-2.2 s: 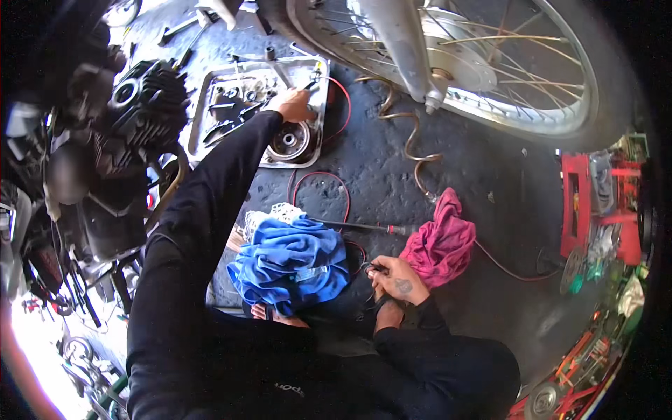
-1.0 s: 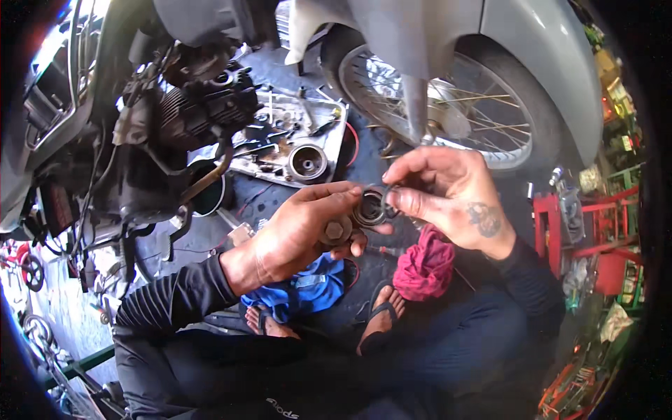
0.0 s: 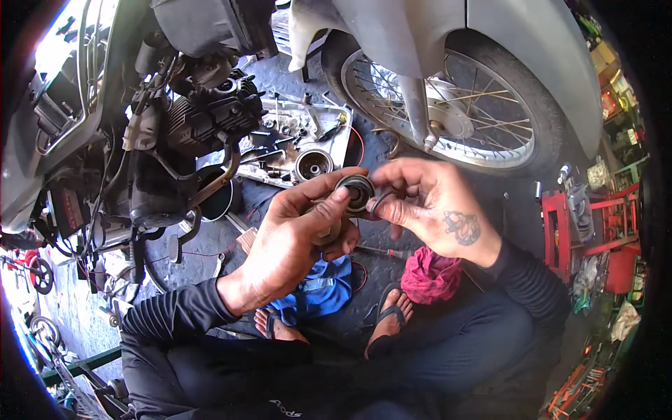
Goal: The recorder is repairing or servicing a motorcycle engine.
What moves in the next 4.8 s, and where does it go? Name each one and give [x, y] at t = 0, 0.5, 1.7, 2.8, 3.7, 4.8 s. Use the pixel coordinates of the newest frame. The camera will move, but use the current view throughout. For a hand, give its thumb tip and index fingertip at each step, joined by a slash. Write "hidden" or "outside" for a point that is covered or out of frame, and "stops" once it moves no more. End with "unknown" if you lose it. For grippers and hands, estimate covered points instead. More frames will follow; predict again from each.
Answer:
round metal valve cap: [355, 193] [345, 197] [349, 209] [337, 184] [327, 180] [344, 196]
black rubber O-ring: [355, 189] [346, 192] [349, 206] hidden hidden hidden
left hand: [344, 189]/[363, 179] [328, 183]/[353, 181] [337, 195]/[352, 201] [329, 200]/[349, 173] [325, 202]/[337, 167] [315, 193]/[335, 185]
right hand: [377, 204]/[375, 189] [371, 204]/[361, 199] [365, 205]/[368, 194] [352, 184]/[351, 187] [349, 190]/[341, 195] [367, 203]/[356, 202]

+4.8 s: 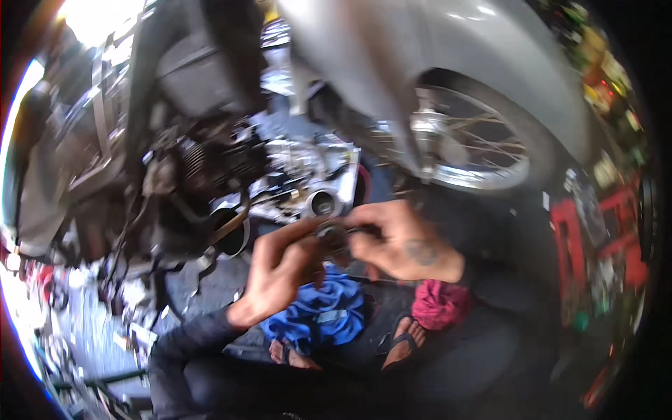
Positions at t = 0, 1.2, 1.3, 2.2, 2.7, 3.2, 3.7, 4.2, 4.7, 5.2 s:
round metal valve cap: [332, 237] hidden hidden [341, 232] [336, 225] [341, 230] [349, 227] [344, 222] [340, 217] [335, 211]
left hand: [307, 236]/[326, 228] [323, 269]/[331, 265] [325, 266]/[332, 263] [338, 237]/[344, 226] [342, 242]/[336, 216] [348, 247]/[340, 219] [343, 239]/[328, 214] [337, 222]/[343, 215] [344, 250]/[354, 251] [323, 202]/[351, 205]
right hand: [351, 242]/[344, 241] [345, 278]/[360, 276] [347, 272]/[360, 272] [355, 233]/[356, 231] [348, 232]/[347, 229] [356, 241]/[353, 236] [372, 232]/[370, 222] [374, 241]/[367, 240] [344, 283]/[345, 267] [344, 237]/[345, 224]

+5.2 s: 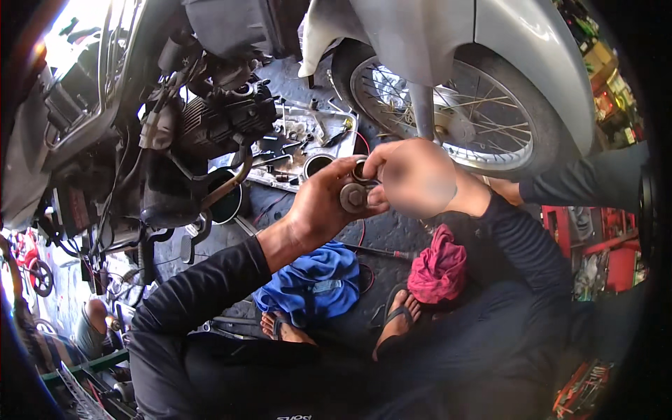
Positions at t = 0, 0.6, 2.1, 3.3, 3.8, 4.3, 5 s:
round metal valve cap: [362, 171] hidden hidden hidden hidden [374, 174] [354, 159]
round metal valve cap with hex head: [354, 196] [352, 183] hidden hidden hidden hidden hidden
black rubber O-ring: hidden hidden hidden hidden hidden [374, 174] [354, 157]
left hand: [350, 161]/[377, 167] [345, 159]/[359, 163] [365, 194]/[367, 212] [372, 179]/[390, 207] [363, 161]/[385, 186] [349, 147]/[378, 186] [351, 152]/[356, 154]
right hand: [373, 199]/[372, 186] [369, 194]/[353, 178] [366, 189]/[376, 196] [394, 159]/[395, 171] [385, 148]/[387, 163] [384, 149]/[386, 163] [377, 167]/[362, 150]

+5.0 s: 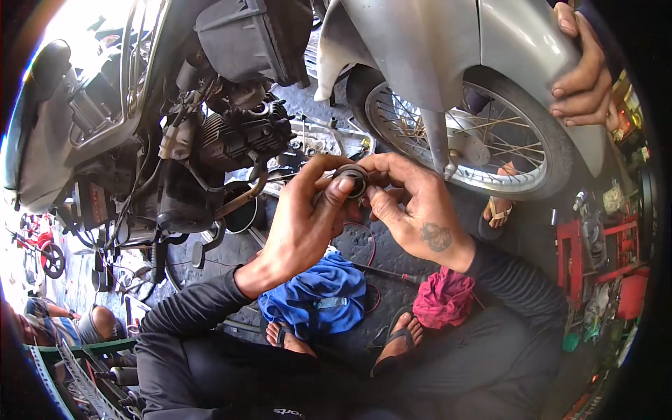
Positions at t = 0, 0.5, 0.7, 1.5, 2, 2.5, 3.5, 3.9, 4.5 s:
round metal valve cap: [352, 182] [350, 193] [351, 194] [353, 193] [352, 193] [351, 191] [355, 190] [356, 203] [360, 229]
black rubber O-ring: [352, 180] [350, 191] [351, 192] [353, 192] [352, 192] [351, 190] [355, 190] [356, 203] [360, 228]
left hand: [348, 175]/[355, 177] [336, 186]/[341, 177] [337, 195]/[341, 187] [336, 198]/[355, 181] [337, 201]/[359, 182] [337, 203]/[358, 182] [344, 204]/[363, 182] [339, 205]/[358, 194] [348, 219]/[361, 220]
right hand: [374, 191]/[360, 173] [369, 191]/[363, 173] [369, 190]/[364, 174] [372, 197]/[366, 181] [371, 202]/[365, 180] [369, 200]/[365, 178] [376, 193]/[370, 180] [375, 199]/[373, 192] [373, 218]/[377, 214]

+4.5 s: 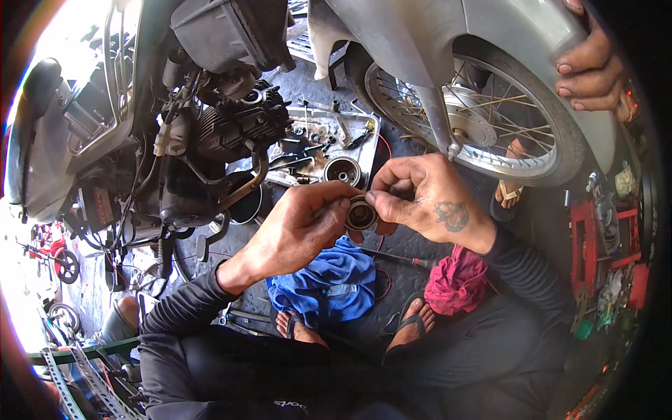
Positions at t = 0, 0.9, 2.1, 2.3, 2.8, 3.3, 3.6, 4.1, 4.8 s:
round metal valve cap: [359, 214] [357, 178] [358, 191] [352, 191] [366, 191] [352, 192] [346, 193] stops
round metal valve cap with hex head: hidden [329, 199] hidden hidden hidden [260, 171] [264, 166] [268, 169] hidden
black rubber O-ring: [359, 213] [357, 182] hidden hidden hidden hidden hidden hidden hidden
left hand: [346, 204]/[361, 204] [338, 175]/[352, 167] [272, 136]/[279, 138] [268, 130]/[274, 136] [297, 201]/[292, 205] [263, 146]/[276, 145] [267, 140]/[279, 136] [271, 142]/[270, 151] [272, 155]/[282, 158]
right hand: [372, 202]/[377, 197] [370, 186]/[352, 172] [369, 187]/[354, 182] [363, 185]/[347, 182] [375, 187]/[360, 184] [364, 186]/[348, 184] [358, 184]/[340, 184] [358, 186]/[340, 187] [358, 189]/[340, 191]

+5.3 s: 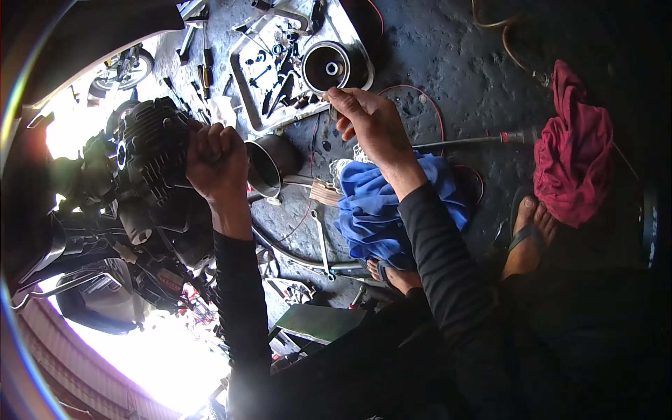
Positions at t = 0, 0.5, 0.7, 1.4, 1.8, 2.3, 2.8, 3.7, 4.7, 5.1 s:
round metal valve cap: [333, 108] [332, 108] [335, 108] [326, 109] [311, 155] [294, 216] [341, 196] hidden [185, 314] [188, 313]
red rag: [573, 154] [573, 154] [573, 154] [573, 154] [573, 154] [573, 154] [587, 175] [280, 129] [277, 124] [273, 124]
left hand: [189, 131]/[191, 131] [228, 132]/[235, 145] [262, 143]/[267, 144] [340, 197]/[329, 185] [356, 244]/[345, 231] [256, 203]/[278, 201] [328, 201]/[339, 197] [187, 354]/[170, 340] [164, 315]/[170, 288] [172, 308]/[181, 288]

